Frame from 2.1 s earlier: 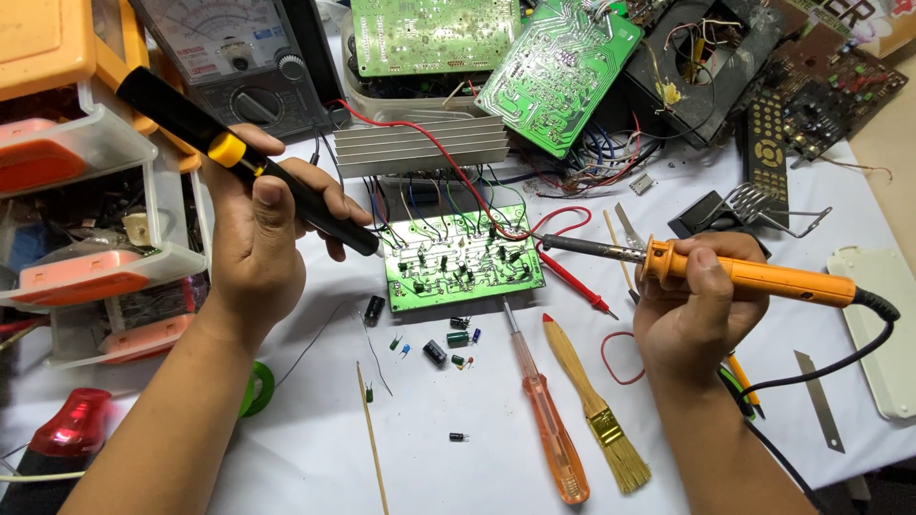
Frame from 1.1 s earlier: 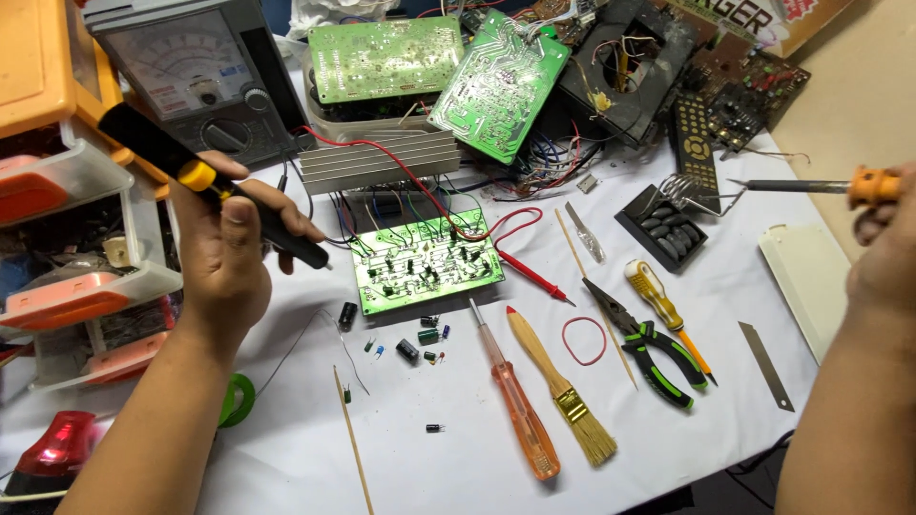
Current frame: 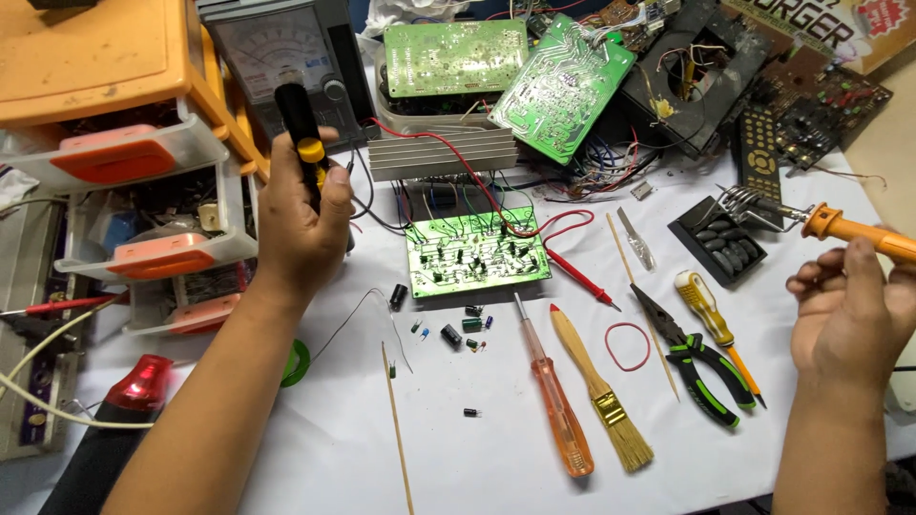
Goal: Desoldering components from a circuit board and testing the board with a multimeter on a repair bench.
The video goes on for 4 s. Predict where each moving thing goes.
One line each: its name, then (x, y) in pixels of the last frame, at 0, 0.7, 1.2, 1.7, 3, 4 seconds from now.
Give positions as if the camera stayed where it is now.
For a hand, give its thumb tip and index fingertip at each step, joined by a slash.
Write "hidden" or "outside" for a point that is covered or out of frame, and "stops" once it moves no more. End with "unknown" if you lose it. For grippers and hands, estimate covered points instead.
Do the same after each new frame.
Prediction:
black and yellow desoldering pump: (315, 169) (349, 274) (340, 270) (345, 285) (360, 324) (360, 324)
red multimeter probe: (582, 279) (582, 279) (582, 279) (582, 279) (597, 212) (582, 215)
black multimeter probe: (349, 166) (349, 166) (349, 166) (349, 166) (352, 162) (435, 181)
left hand: (340, 173)/(335, 145) (347, 289)/(367, 286) (328, 295)/(356, 293) (358, 324)/(375, 305) (347, 186)/(341, 194) (458, 200)/(457, 179)
right hand: (859, 240)/(878, 231) (619, 352)/(617, 337) (642, 376)/(637, 358) (629, 336)/(635, 303) (593, 215)/(593, 204) (576, 219)/(581, 206)

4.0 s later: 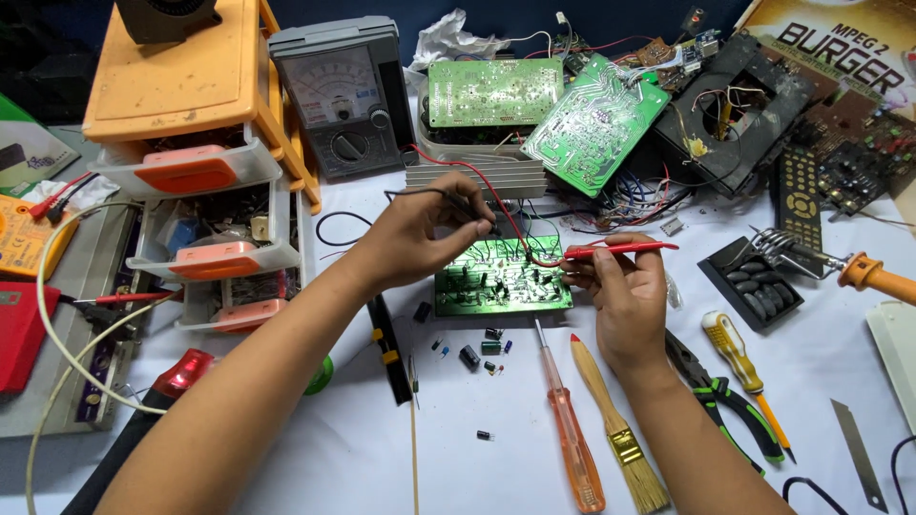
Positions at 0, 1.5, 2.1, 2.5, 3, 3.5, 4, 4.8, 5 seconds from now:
red multimeter probe: (608, 249) (602, 253) (605, 252) (607, 258) (611, 264) (616, 268) (637, 252) (615, 268) (617, 267)
black multimeter probe: (465, 210) (467, 232) (476, 218) (462, 206) (460, 212) (479, 195) (466, 224) (476, 234) (474, 235)
left hand: (486, 228)/(486, 209) (487, 249)/(494, 240) (479, 255)/(487, 244) (482, 251)/(489, 242) (480, 243)/(485, 234) (483, 247)/(482, 244) (489, 248)/(490, 240) stops
right hand: (602, 252)/(608, 240) (596, 258)/(599, 247) (598, 257)/(603, 246) (597, 262)/(603, 252) (606, 266)/(612, 257) (600, 276)/(612, 259) (622, 259)/(629, 240) (600, 276)/(608, 264) (603, 272)/(611, 260)

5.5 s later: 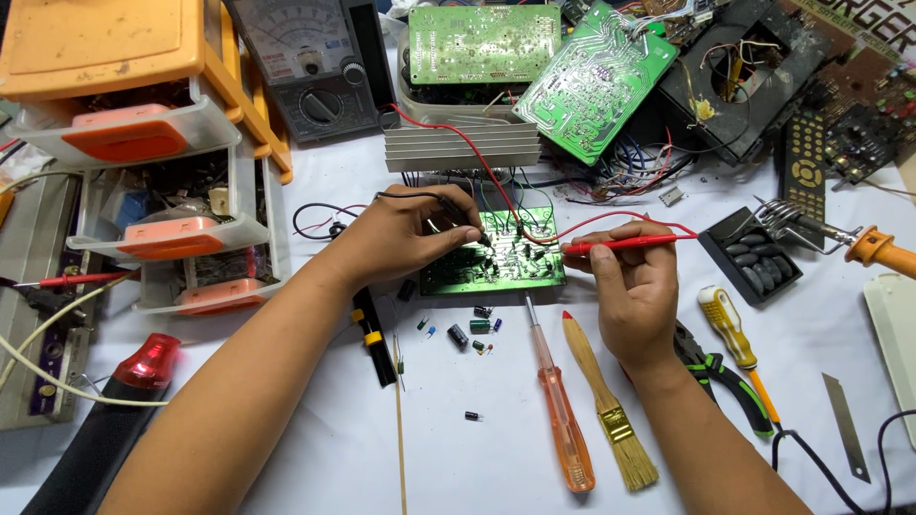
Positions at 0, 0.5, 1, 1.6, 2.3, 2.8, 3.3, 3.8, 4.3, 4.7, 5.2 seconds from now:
red multimeter probe: (614, 245) (615, 244) (611, 252) (582, 261) (575, 260) (573, 259) (574, 259) (565, 262) (565, 261) stops
right hand: (600, 249)/(610, 237) (600, 249)/(612, 237) (596, 255)/(607, 245) (566, 268)/(573, 254) (558, 267)/(566, 254) (557, 266)/(565, 252) (557, 264)/(564, 250) (548, 268)/(552, 254) (549, 269)/(555, 256) (546, 269)/(554, 257) (554, 261)/(562, 248)

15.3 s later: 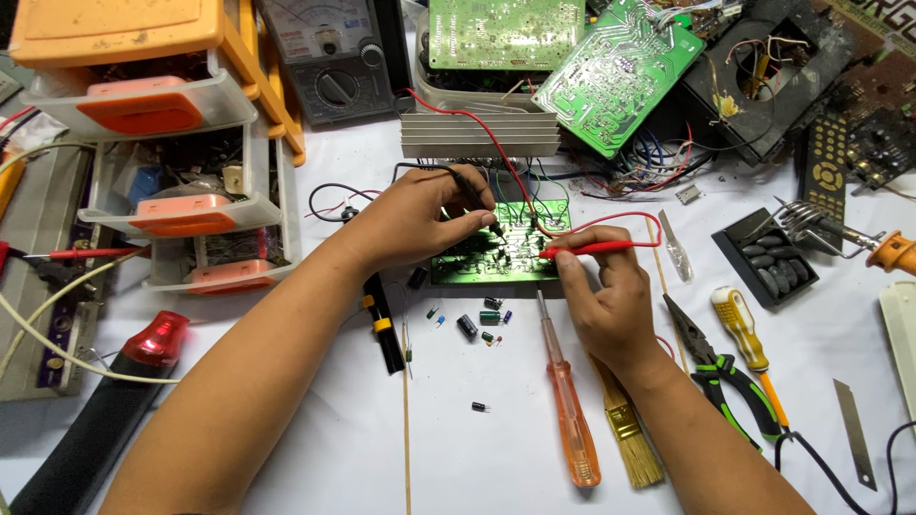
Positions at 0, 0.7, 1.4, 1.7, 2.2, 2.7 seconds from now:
red multimeter probe: (584, 249) (598, 239) (580, 243) (579, 240) (668, 230) (664, 263)
black multimeter probe: (474, 196) (473, 195) (473, 197) (473, 195) (407, 150) (326, 254)
left hand: (487, 216)/(492, 206) (487, 215)/(492, 205) (488, 214)/(493, 205) (489, 213)/(493, 205) (421, 182)/(435, 147) (320, 242)/(302, 256)
right hand: (565, 252)/(569, 242) (580, 239)/(590, 234) (563, 243)/(572, 236) (562, 241)/(570, 234) (651, 233)/(665, 184) (645, 295)/(657, 270)

